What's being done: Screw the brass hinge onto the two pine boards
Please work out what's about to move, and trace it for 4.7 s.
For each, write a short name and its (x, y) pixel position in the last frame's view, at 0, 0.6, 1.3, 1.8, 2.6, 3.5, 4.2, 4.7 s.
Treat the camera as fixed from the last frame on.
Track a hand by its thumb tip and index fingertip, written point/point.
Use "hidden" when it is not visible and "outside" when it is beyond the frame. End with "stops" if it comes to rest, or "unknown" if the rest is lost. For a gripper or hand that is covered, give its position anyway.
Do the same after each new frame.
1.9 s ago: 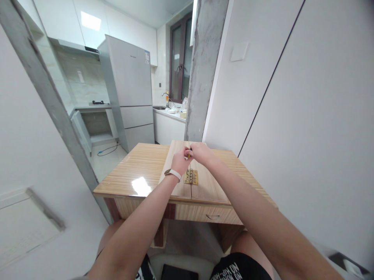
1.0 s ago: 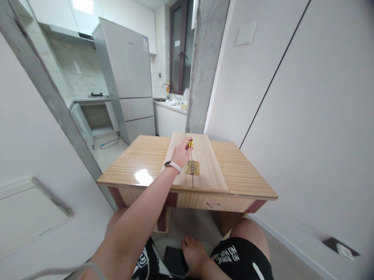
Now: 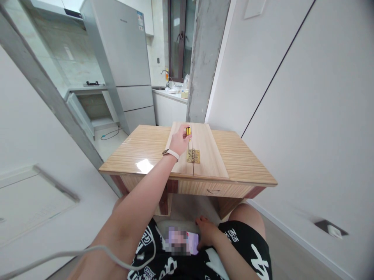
left hand: (191, 136)/(190, 127) (191, 136)/(191, 127) (191, 137)/(190, 127) (191, 137)/(191, 127) (193, 137)/(193, 127) (196, 135)/(191, 135) (197, 138)/(196, 135) (196, 136)/(194, 136)
right hand: (201, 251)/(195, 223) (198, 253)/(189, 228) (200, 248)/(195, 229) (194, 255)/(186, 228) (187, 235)/(187, 219) (195, 131)/(189, 131) (191, 128)/(195, 131) (188, 127)/(195, 130)

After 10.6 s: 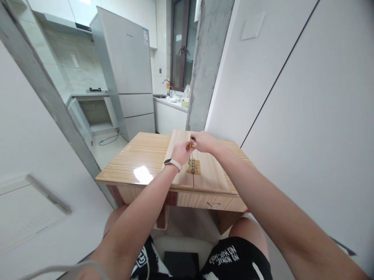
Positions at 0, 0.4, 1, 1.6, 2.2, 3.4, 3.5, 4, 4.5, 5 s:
yellow and black screwdriver: (192, 145) (192, 144) (194, 144) (195, 143) (217, 159) (203, 173) (204, 173) (204, 173) (224, 176) (220, 174)
left hand: (194, 148)/(193, 148) (194, 149)/(194, 147) (195, 148)/(195, 148) (175, 153)/(175, 152) (182, 153)/(182, 153) (190, 163)/(190, 165) (190, 163)/(190, 165) (192, 163)/(191, 166) (168, 166)/(169, 167) (170, 166)/(170, 167)
right hand: (192, 141)/(193, 142) (190, 139)/(193, 141) (192, 139)/(196, 141) (193, 140)/(194, 142) (216, 155)/(218, 159) (200, 174)/(200, 170) (200, 174)/(201, 173) (201, 173)/(201, 173) (216, 175)/(226, 179) (213, 175)/(222, 176)

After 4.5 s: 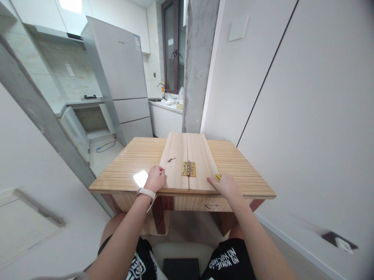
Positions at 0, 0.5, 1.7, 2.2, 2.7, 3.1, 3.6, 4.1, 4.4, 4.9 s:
yellow and black screwdriver: (218, 177) (214, 175) (223, 147) (213, 154) (205, 150) (200, 149) (196, 148) stops
left hand: (161, 170)/(163, 171) (163, 170)/(164, 171) (190, 159)/(193, 158) (193, 164)/(195, 163) (193, 166)/(195, 162) (193, 166)/(194, 163) (193, 166)/(194, 164) (196, 158)/(194, 153) (197, 152)/(196, 150) (195, 153)/(196, 152)
right hand: (209, 177)/(220, 180) (206, 177)/(216, 177) (218, 145)/(216, 146) (215, 146)/(214, 147) (208, 142)/(206, 144) (202, 142)/(201, 145) (195, 143)/(192, 143) (190, 142)/(196, 144) (190, 141)/(196, 144) (195, 142)/(193, 142)

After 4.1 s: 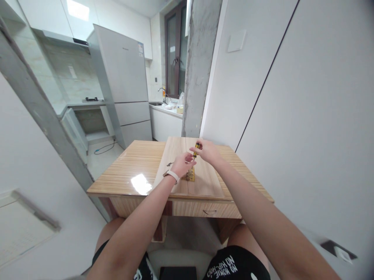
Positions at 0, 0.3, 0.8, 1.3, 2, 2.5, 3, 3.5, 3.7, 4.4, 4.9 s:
left hand: (196, 163)/(194, 158) (197, 157)/(196, 155) (195, 158)/(196, 157) (198, 158)/(197, 154) (198, 159)/(196, 152) (198, 157)/(196, 154) (198, 158)/(198, 152) stops
right hand: (191, 147)/(196, 149) (190, 146)/(196, 149) (195, 147)/(193, 147) (194, 146)/(200, 150) (194, 149)/(198, 151) (191, 147)/(198, 149) (196, 148)/(197, 150) (194, 148)/(194, 147) (199, 150)/(195, 149) (195, 149)/(200, 149) (198, 150)/(200, 151)

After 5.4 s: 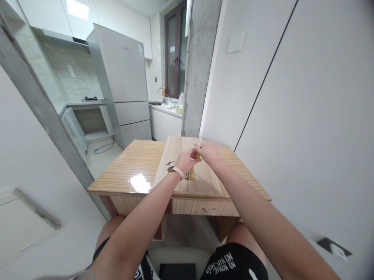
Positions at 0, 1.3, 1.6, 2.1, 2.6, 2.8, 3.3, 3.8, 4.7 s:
right hand: (196, 145)/(203, 150) (193, 144)/(202, 150) (195, 150)/(194, 147) (197, 148)/(202, 150) (197, 144)/(204, 150) (194, 149)/(198, 148) (198, 149)/(201, 151) (198, 145)/(204, 149) (197, 150)/(201, 151)

